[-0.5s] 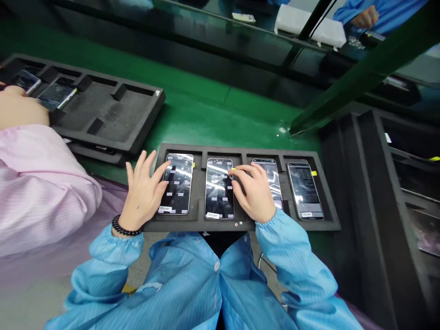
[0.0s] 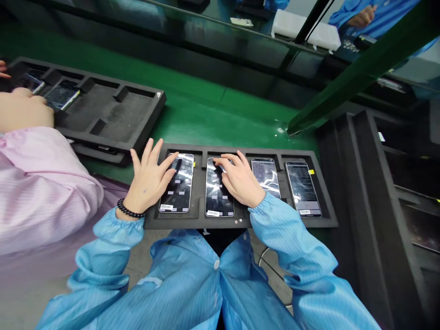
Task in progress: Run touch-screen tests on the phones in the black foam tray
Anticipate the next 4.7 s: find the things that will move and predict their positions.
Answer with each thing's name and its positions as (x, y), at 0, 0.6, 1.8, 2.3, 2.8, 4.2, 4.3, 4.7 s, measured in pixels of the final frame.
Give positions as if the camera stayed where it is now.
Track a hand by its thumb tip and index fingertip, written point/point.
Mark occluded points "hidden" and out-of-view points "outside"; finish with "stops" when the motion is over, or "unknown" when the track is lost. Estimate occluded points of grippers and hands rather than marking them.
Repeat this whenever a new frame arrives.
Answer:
left hand: (174, 168)/(177, 154) (183, 169)/(188, 157) (162, 194)/(172, 179) (159, 195)/(172, 177) (155, 196)/(171, 178) (156, 198)/(170, 182) (154, 205)/(168, 188) (145, 226)/(162, 202)
right hand: (225, 173)/(213, 164) (240, 173)/(227, 166) (236, 195)/(216, 189) (235, 197)/(214, 189) (237, 199)/(219, 194) (200, 197)/(186, 186) (197, 196)/(184, 187) (196, 212)/(180, 210)

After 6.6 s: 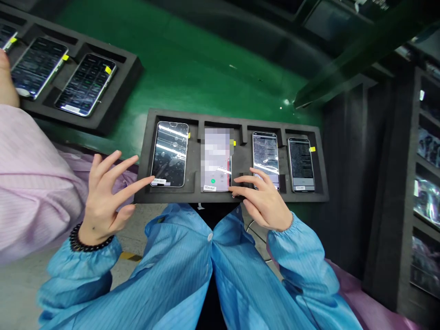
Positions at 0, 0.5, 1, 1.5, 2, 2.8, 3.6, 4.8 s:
left hand: (131, 208)/(151, 178) (126, 206)/(148, 177) (131, 203)/(150, 176) (130, 202)/(149, 177) (128, 203)/(146, 177) (130, 208)/(149, 184) (131, 206)/(152, 187) (169, 164)/(180, 143)
right hand: (246, 199)/(227, 192) (245, 181)/(229, 176) (227, 199)/(208, 189) (244, 198)/(225, 194) (228, 190)/(210, 183) (240, 193)/(222, 189) (188, 199)/(170, 197) (232, 143)/(217, 135)

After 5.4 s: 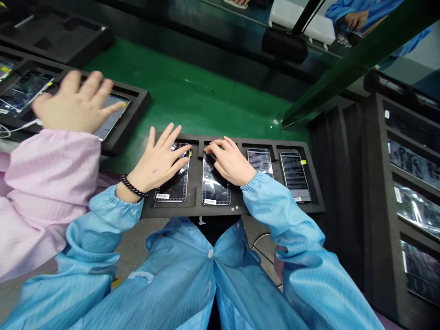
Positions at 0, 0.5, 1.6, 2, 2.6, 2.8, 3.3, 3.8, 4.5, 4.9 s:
left hand: (187, 158)/(191, 147) (177, 157)/(178, 148) (170, 170)/(169, 157) (170, 160)/(169, 148) (167, 181)/(165, 166) (165, 192)/(165, 172) (162, 219)/(160, 196) (146, 211)/(159, 203) (157, 221)/(178, 201) (168, 223)/(187, 201)
right hand: (219, 159)/(206, 155) (228, 160)/(216, 158) (241, 170)/(228, 165) (238, 164)/(227, 157) (241, 183)/(227, 177) (242, 190)/(227, 183) (244, 210)/(230, 208) (244, 208)/(232, 210) (236, 210)/(217, 207) (226, 213)/(206, 210)

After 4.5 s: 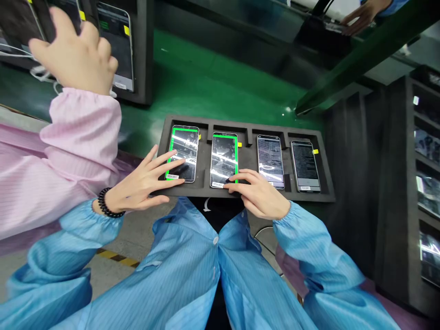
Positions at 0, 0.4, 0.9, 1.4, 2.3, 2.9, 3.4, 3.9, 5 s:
left hand: (168, 199)/(188, 182) (178, 201)/(197, 183) (181, 198)/(200, 180) (185, 174)/(198, 163) (189, 142)/(199, 135) (193, 158)/(203, 145) (196, 139)/(202, 129) (151, 153)/(158, 124) (145, 168)/(157, 144)
right hand: (245, 194)/(226, 191) (235, 196)/(214, 192) (231, 194)/(214, 192) (231, 170)/(213, 166) (231, 140)/(220, 139) (227, 158)/(214, 155) (229, 146)/(215, 140) (256, 164)/(240, 157) (192, 178)/(174, 176)

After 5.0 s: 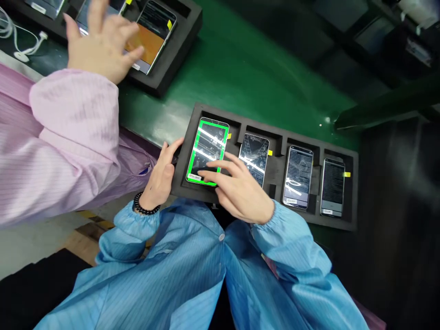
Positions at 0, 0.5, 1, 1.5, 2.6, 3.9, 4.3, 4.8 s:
left hand: (169, 166)/(183, 139) (168, 166)/(182, 139) (171, 163)/(184, 137) (192, 104)/(197, 78) (218, 53)/(223, 42) (215, 58)/(222, 44) (216, 59)/(226, 43) (216, 61)/(224, 46)
right hand: (220, 187)/(199, 180) (204, 195)/(184, 188) (232, 187)/(210, 186) (245, 144)/(228, 135) (219, 170)/(199, 163) (217, 129)/(203, 123) (221, 147)/(205, 141) (227, 178)/(206, 163)

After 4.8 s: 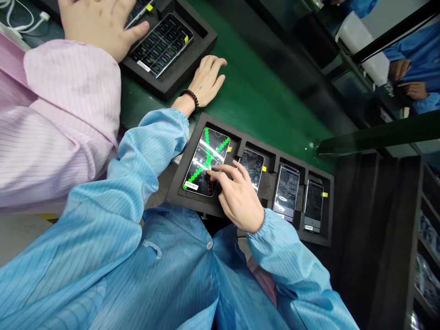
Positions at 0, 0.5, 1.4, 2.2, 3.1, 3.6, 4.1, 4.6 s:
left hand: (226, 78)/(233, 66) (228, 79)/(229, 67) (224, 81)/(227, 68) stops
right hand: (225, 191)/(206, 174) (235, 209)/(217, 204) (273, 186)/(260, 173) (254, 216)/(236, 198) (265, 199)/(252, 192) (259, 167)/(245, 155) (261, 194)/(245, 176) (264, 217)/(248, 196)

